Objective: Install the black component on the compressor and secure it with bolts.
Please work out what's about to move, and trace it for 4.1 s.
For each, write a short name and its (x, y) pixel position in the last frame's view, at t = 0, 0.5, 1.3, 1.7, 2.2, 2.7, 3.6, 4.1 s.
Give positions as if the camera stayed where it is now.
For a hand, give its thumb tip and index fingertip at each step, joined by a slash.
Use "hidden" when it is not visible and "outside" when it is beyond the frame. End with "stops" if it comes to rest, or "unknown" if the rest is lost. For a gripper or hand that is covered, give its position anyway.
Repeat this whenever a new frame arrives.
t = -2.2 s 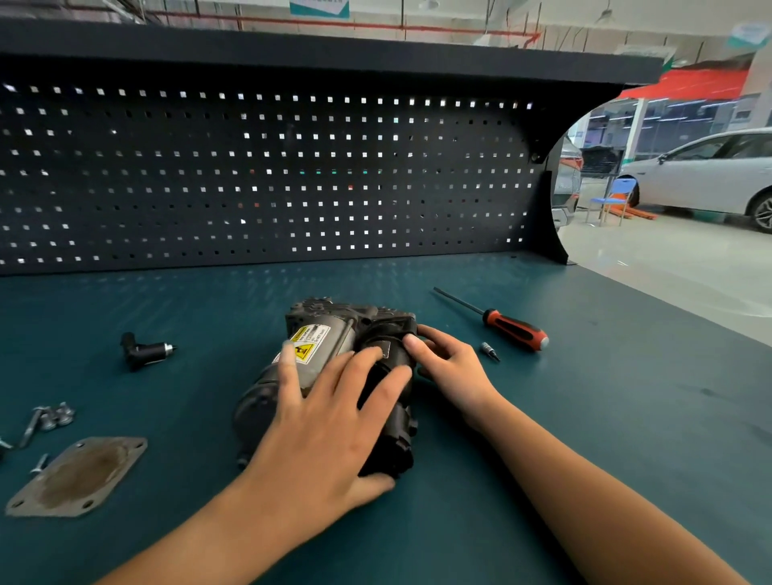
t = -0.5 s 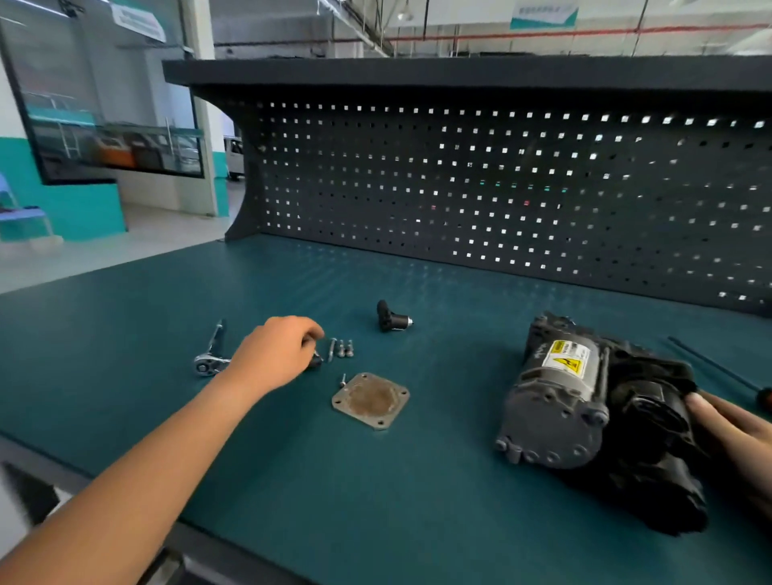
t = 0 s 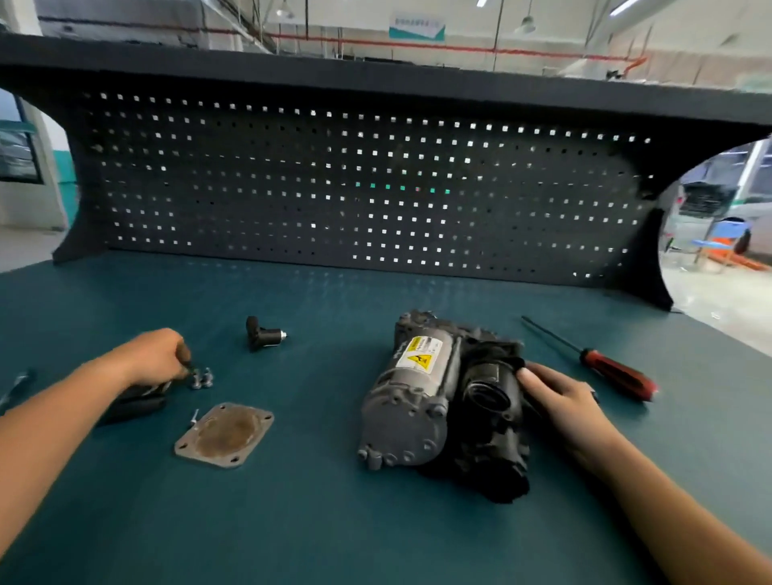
gray and black air compressor: (446, 400) (446, 400) (456, 413) (458, 416) (459, 418) (451, 414) (458, 406) (456, 407)
long silver bolt: (252, 353) (338, 315) (521, 373) (521, 369) (519, 370) (517, 370) hidden hidden
left hand: (182, 369)/(186, 360) (373, 281)/(345, 283) (524, 379)/(533, 374) (530, 386)/(529, 384) (535, 395)/(533, 392) (526, 385)/(521, 383) (518, 373)/(512, 345) (519, 375)/(514, 358)

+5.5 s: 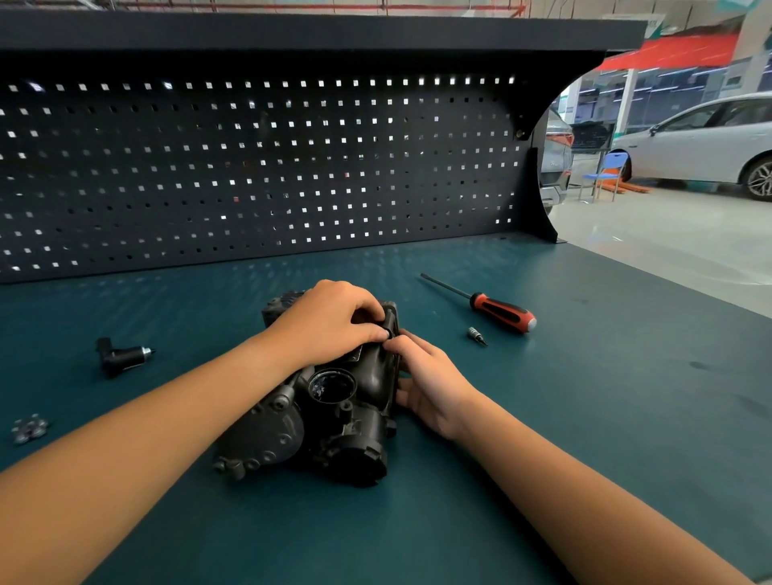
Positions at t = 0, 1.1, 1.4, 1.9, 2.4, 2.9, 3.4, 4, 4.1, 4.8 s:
gray and black air compressor: (314, 388) (317, 381) (317, 381) (304, 385) (274, 392) (284, 392) stops
black-handled ratchet wrench with extension: hidden hidden hidden hidden hidden outside outside outside outside (162, 405)
left hand: (388, 326)/(387, 311) (389, 319)/(380, 294) (390, 323)/(380, 301) (380, 328)/(381, 300) (355, 341)/(360, 307) (1, 399)/(28, 375) outside outside outside (69, 217)/(59, 312)
right hand: (379, 345)/(365, 334) (376, 335)/(388, 309) (377, 332)/(376, 303) (376, 343)/(370, 316) (357, 357)/(357, 330) (363, 352)/(363, 329) (373, 351)/(368, 333) (350, 355)/(365, 328) (365, 351)/(366, 326) (357, 351)/(363, 327)

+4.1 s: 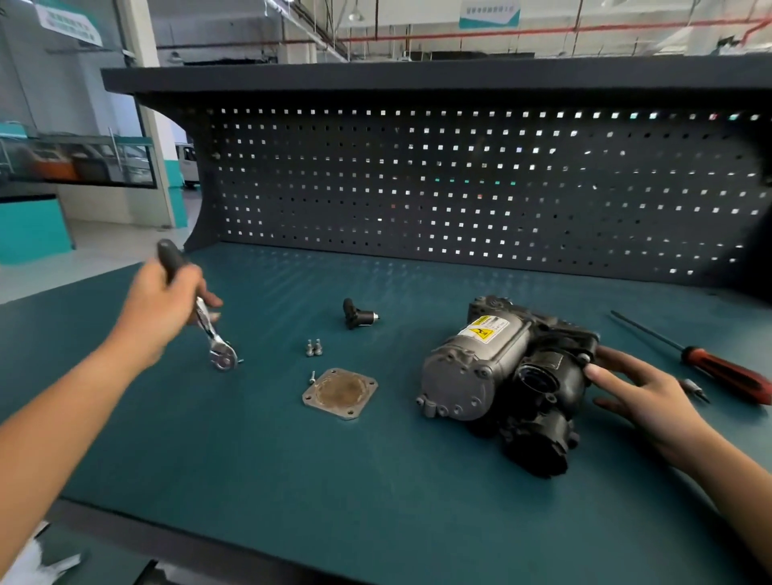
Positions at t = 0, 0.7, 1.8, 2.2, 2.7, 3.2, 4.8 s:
gray and black air compressor: (509, 376) (509, 376) (551, 381) (570, 382) (612, 388) (612, 388) (594, 377)
black-handled ratchet wrench with extension: (198, 308) (514, 353) (548, 404) (542, 406) (553, 408) (620, 394) hidden
left hand: (199, 261)/(201, 271) (497, 217)/(496, 275) (539, 308)/(541, 370) (533, 315)/(540, 377) (549, 314)/(553, 381) (705, 338)/(650, 379) unknown
right hand: (585, 367)/(584, 345) (578, 364)/(583, 345) (579, 364)/(580, 343) (580, 363)/(580, 343) (578, 365)/(579, 343) (578, 367)/(579, 342) (557, 354)/(562, 385)

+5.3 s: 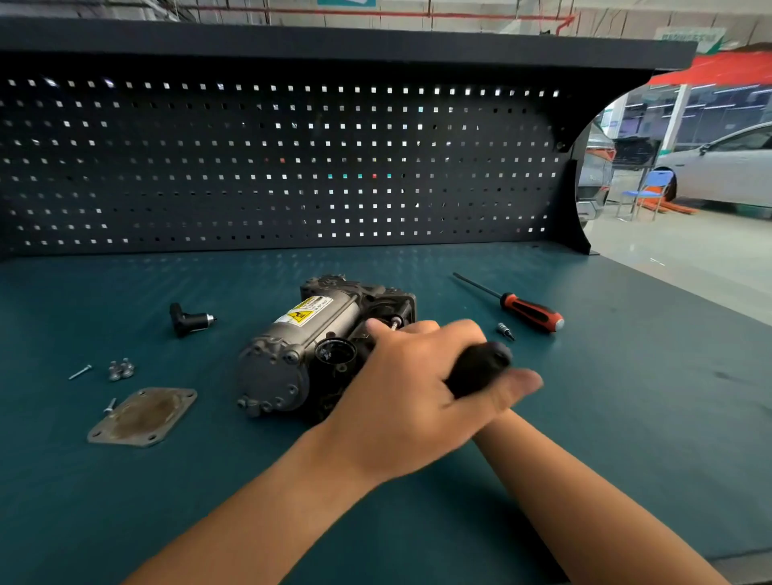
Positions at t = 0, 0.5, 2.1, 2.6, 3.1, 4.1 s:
gray and black air compressor: (326, 347) (326, 347) (318, 345) (351, 343) stops
black-handled ratchet wrench with extension: hidden (320, 363) hidden (406, 358) (332, 348) (301, 358)

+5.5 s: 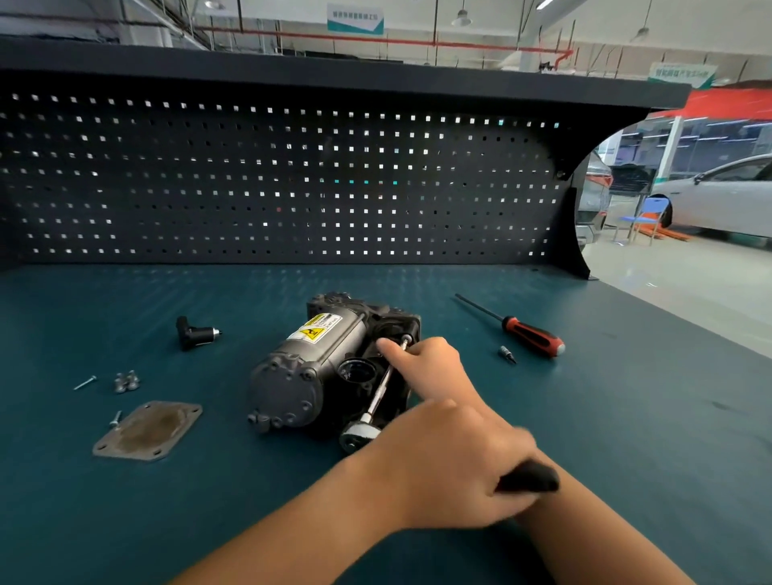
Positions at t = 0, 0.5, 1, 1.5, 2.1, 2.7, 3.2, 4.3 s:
gray and black air compressor: (335, 367) (335, 367) (335, 367) (335, 367) (335, 367) (335, 367) (336, 364) (316, 368)
black-handled ratchet wrench with extension: hidden (457, 408) (347, 391) (319, 422) (444, 414) (312, 394) (458, 458) (351, 379)

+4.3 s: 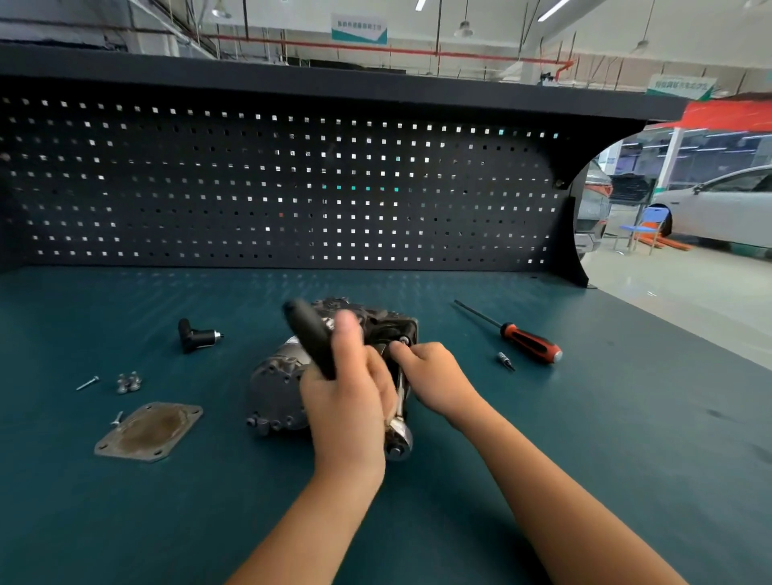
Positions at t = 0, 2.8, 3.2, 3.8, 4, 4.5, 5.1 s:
gray and black air compressor: (316, 372) (328, 359) (294, 362) (297, 358) (310, 358) (320, 362) (313, 362)
black-handled ratchet wrench with extension: (350, 381) hidden hidden (186, 396) (237, 376) (254, 369) (241, 369)
right hand: (394, 344)/(413, 376) (357, 347)/(392, 319) (328, 348)/(380, 325) (340, 377)/(366, 323) (341, 373)/(369, 321) (346, 379)/(369, 321) (353, 382)/(368, 322)

